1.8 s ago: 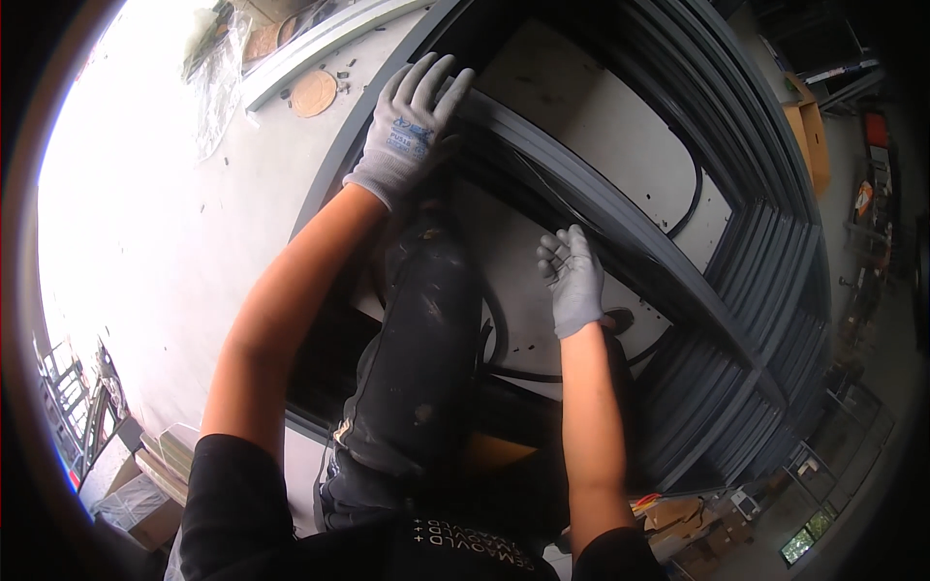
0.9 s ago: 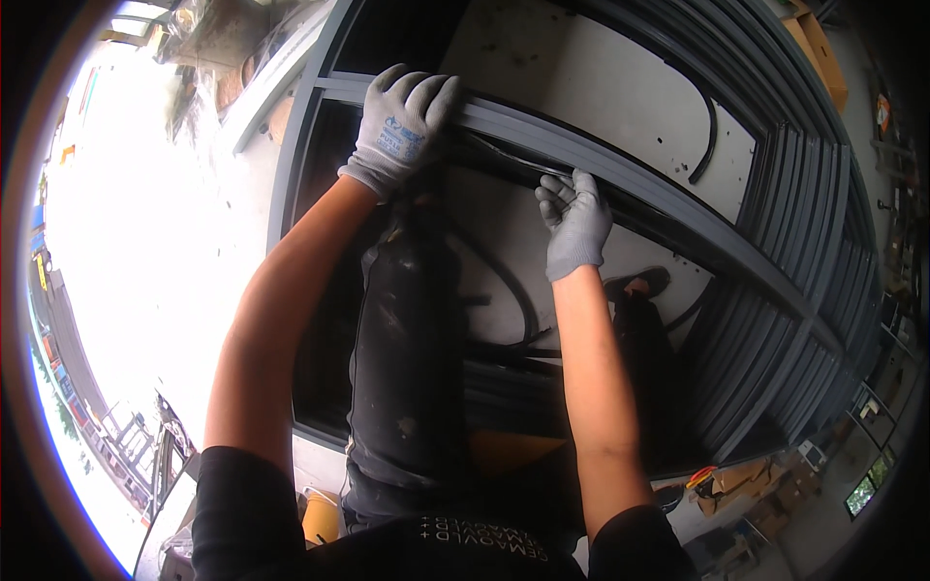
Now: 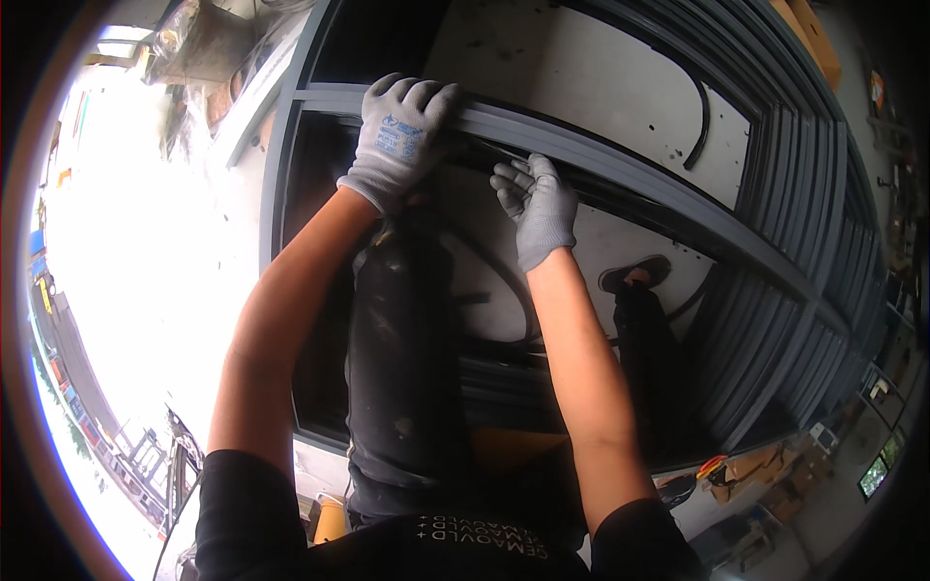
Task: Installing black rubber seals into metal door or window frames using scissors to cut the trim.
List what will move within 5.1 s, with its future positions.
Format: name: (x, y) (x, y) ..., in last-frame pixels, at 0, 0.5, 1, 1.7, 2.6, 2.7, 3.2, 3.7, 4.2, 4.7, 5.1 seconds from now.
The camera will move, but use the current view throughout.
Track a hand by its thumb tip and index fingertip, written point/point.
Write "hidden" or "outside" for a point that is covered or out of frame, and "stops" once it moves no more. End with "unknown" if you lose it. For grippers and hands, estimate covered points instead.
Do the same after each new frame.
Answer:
long black rubber seal strip: (523, 158) (521, 158) (521, 160) (537, 167) (518, 151) (502, 145) (457, 139) (444, 139) (391, 130) (507, 164) (608, 206)
left hand: (456, 138)/(454, 80) (476, 142)/(469, 86) (471, 140)/(464, 94) (482, 137)/(484, 90) (495, 143)/(496, 93) (485, 141)/(487, 87) (445, 132)/(442, 77) (319, 88)/(278, 72) (301, 89)/(297, 91) (295, 91)/(287, 85) (510, 148)/(527, 92)
right hand: (535, 156)/(517, 161) (535, 154)/(517, 161) (535, 156)/(518, 163) (548, 175)/(585, 136) (527, 157)/(549, 117) (513, 152)/(533, 110) (467, 135)/(479, 93) (449, 132)/(466, 93) (398, 124)/(406, 80) (328, 109)/(336, 89) (610, 209)/(598, 216)

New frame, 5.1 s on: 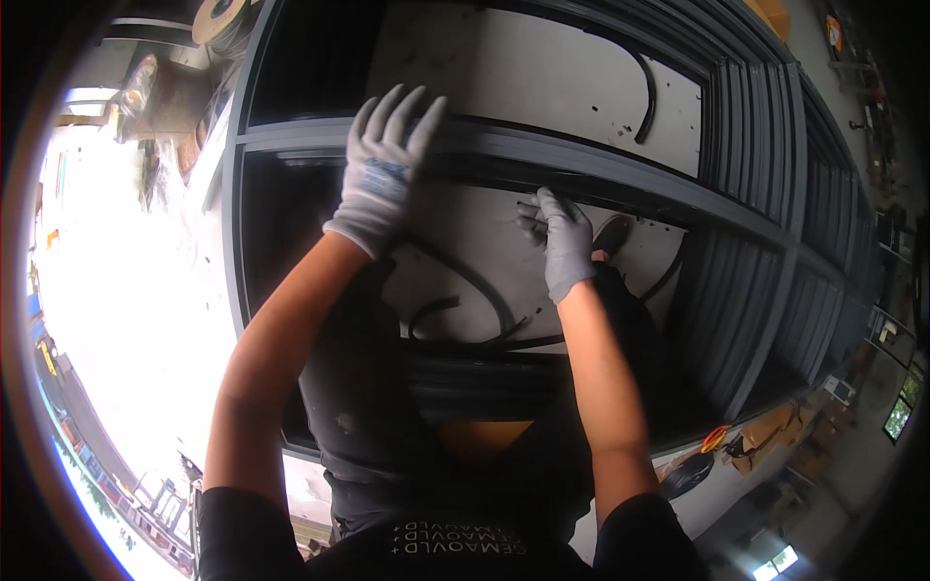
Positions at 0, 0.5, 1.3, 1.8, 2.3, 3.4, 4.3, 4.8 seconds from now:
long black rubber seal strip: (535, 187) (494, 187) (500, 185) (527, 190) (516, 183) (446, 193) (454, 188) (476, 171)
left hand: (425, 150)/(426, 97) (486, 151)/(502, 112) (494, 159)/(504, 120) (525, 169)/(538, 123) (531, 160)/(537, 122) (452, 159)/(445, 111) (404, 148)/(410, 108) (369, 142)/(371, 103)
right hand: (535, 189)/(528, 199) (535, 169)/(516, 175) (533, 171)/(520, 169) (567, 182)/(591, 146) (565, 177)/(586, 140) (482, 167)/(499, 122) (450, 154)/(456, 113) (575, 179)/(603, 136)

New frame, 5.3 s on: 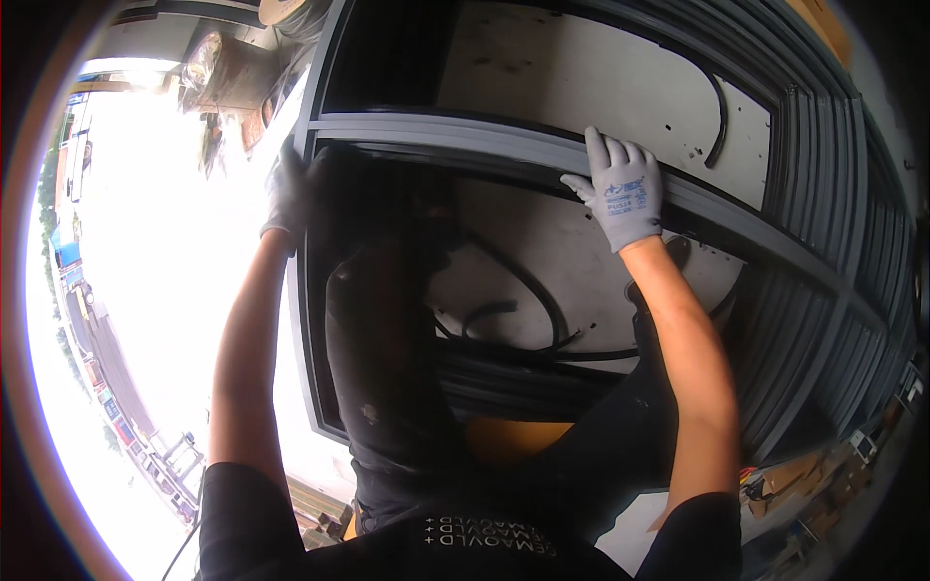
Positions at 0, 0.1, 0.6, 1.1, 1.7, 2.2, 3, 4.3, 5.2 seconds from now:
short black rubber seal strip: (469, 318) (469, 318) (469, 318) (469, 318) (469, 318) (469, 318) (469, 318) (469, 318) (489, 317)
left hand: (330, 152)/(296, 130) (326, 158)/(301, 149) (334, 155)/(313, 149) (327, 154)/(307, 140) (301, 153)/(277, 143) (298, 155)/(276, 145) (320, 152)/(295, 142) (295, 260)/(288, 271) (306, 280)/(286, 282)
right hand: (575, 178)/(603, 132) (558, 170)/(584, 125) (483, 157)/(503, 110) (398, 129)/(402, 103) (686, 219)/(716, 186) (774, 258)/(794, 237) (481, 158)/(507, 131) (661, 313)/(666, 310) (553, 369)/(558, 363)

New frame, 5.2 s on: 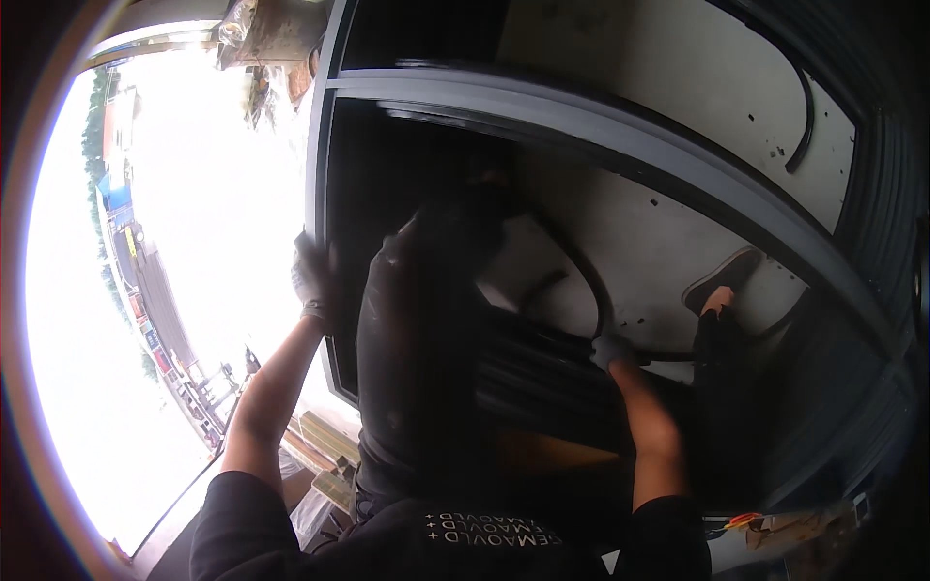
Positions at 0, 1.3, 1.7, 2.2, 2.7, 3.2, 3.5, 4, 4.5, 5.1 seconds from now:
scissors with red and yellow handles: (743, 521) (743, 521) (743, 521) (743, 521) (748, 497) (739, 501) (730, 526) (543, 538) (535, 544) (535, 543)
short black rubber seal strip: (532, 295) (391, 434) (465, 441) (486, 483) (530, 462) (538, 475) (454, 522) (459, 491) (455, 509) (442, 514)
left hand: (334, 242)/(314, 242) (306, 263)/(342, 267) (288, 322)/(228, 315) (569, 514)/(584, 504) (581, 489)/(580, 471) (593, 501)/(601, 484) (612, 537)/(612, 521) (492, 511)/(515, 483) (488, 525)/(504, 508) (489, 535)/(492, 521)
right hand: (591, 359)/(597, 352) (454, 502)/(452, 472) (532, 493)/(552, 466) (676, 505)/(706, 487) (750, 494)/(760, 493) (748, 492)/(749, 490) (728, 514)/(740, 497) (518, 543)/(536, 507) (503, 548)/(525, 531) (513, 545)/(520, 532)

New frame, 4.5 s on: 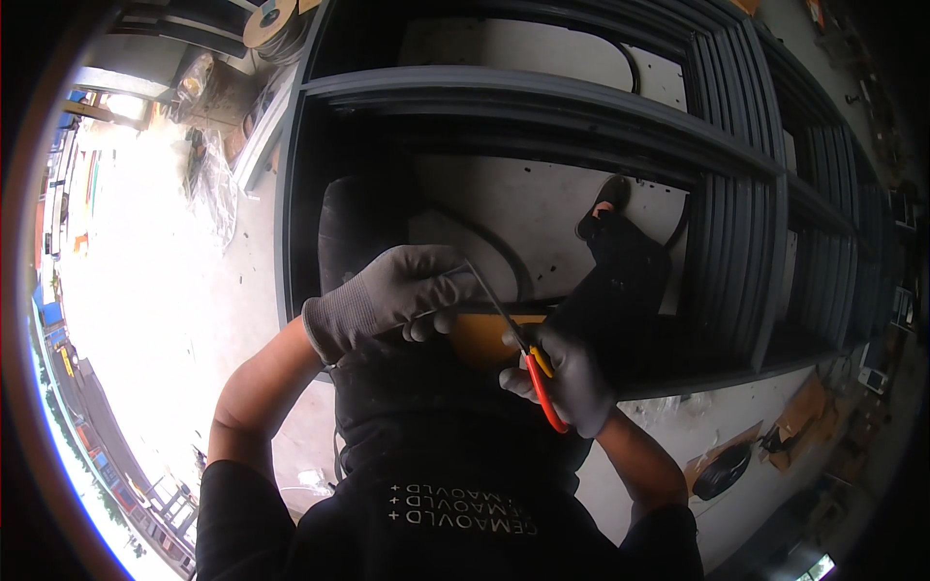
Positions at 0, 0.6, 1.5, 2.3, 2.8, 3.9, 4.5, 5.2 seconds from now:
scissors with red and yellow handles: (526, 352) (526, 358) (540, 295) (444, 287) (456, 257) (491, 379) stops
short black rubber seal strip: (429, 308) (419, 318) (360, 271) (325, 217) (382, 221) (375, 196) (371, 198) (365, 193)
left hand: (462, 282)/(471, 285) (466, 294)/(467, 303) (366, 111)/(398, 134) (224, 134)/(217, 137) (402, 253)/(346, 187) (390, 211)/(402, 205) (387, 210)/(395, 204) (383, 210)/(391, 204)
right hand: (497, 375)/(510, 350) (507, 372)/(507, 357) (514, 315)/(515, 286) (423, 312)/(426, 300) (435, 290)/(426, 275) (484, 372)/(463, 378) (478, 369)/(459, 371) (481, 369)/(458, 379)

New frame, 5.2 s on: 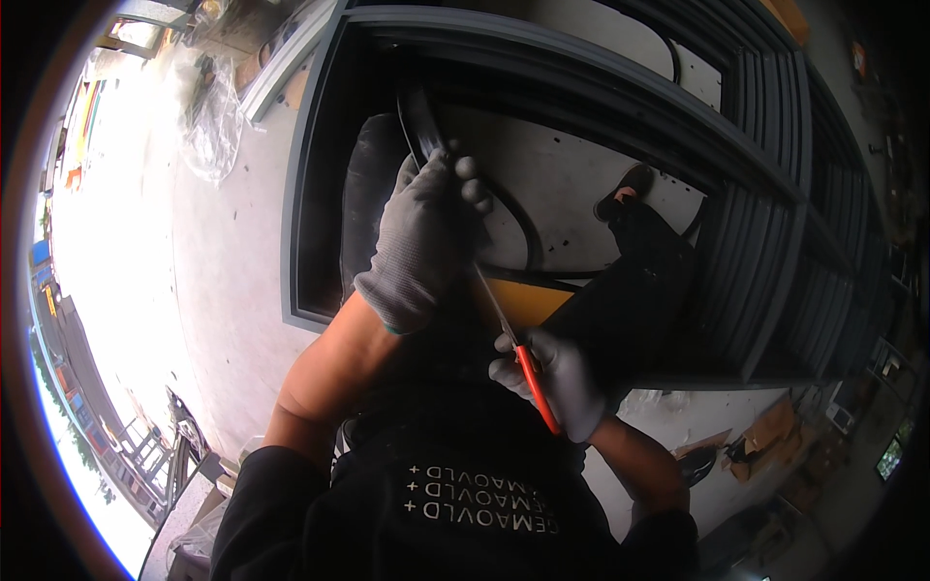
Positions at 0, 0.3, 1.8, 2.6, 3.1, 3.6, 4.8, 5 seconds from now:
scissors with red and yellow handles: (519, 349) (568, 334) (612, 331) (608, 331) (684, 290) (536, 278) (576, 340) (529, 380)
short black rubber seal strip: (421, 131) (422, 142) (570, 191) (562, 210) (547, 229) (527, 200) (484, 102) (460, 99)
left hand: (440, 154)/(449, 148) (425, 147)/(445, 136) (575, 198)/(575, 204) (562, 224)/(553, 235) (555, 250)/(552, 252) (553, 155)/(580, 156) (499, 112)/(533, 121) (469, 93)/(509, 93)
right hand: (519, 344)/(490, 351) (558, 345)/(541, 330) (617, 327)/(585, 311) (574, 355)/(587, 326) (655, 293)/(648, 272) (498, 282)/(523, 244) (571, 348)/(538, 337) (535, 387)/(501, 378)

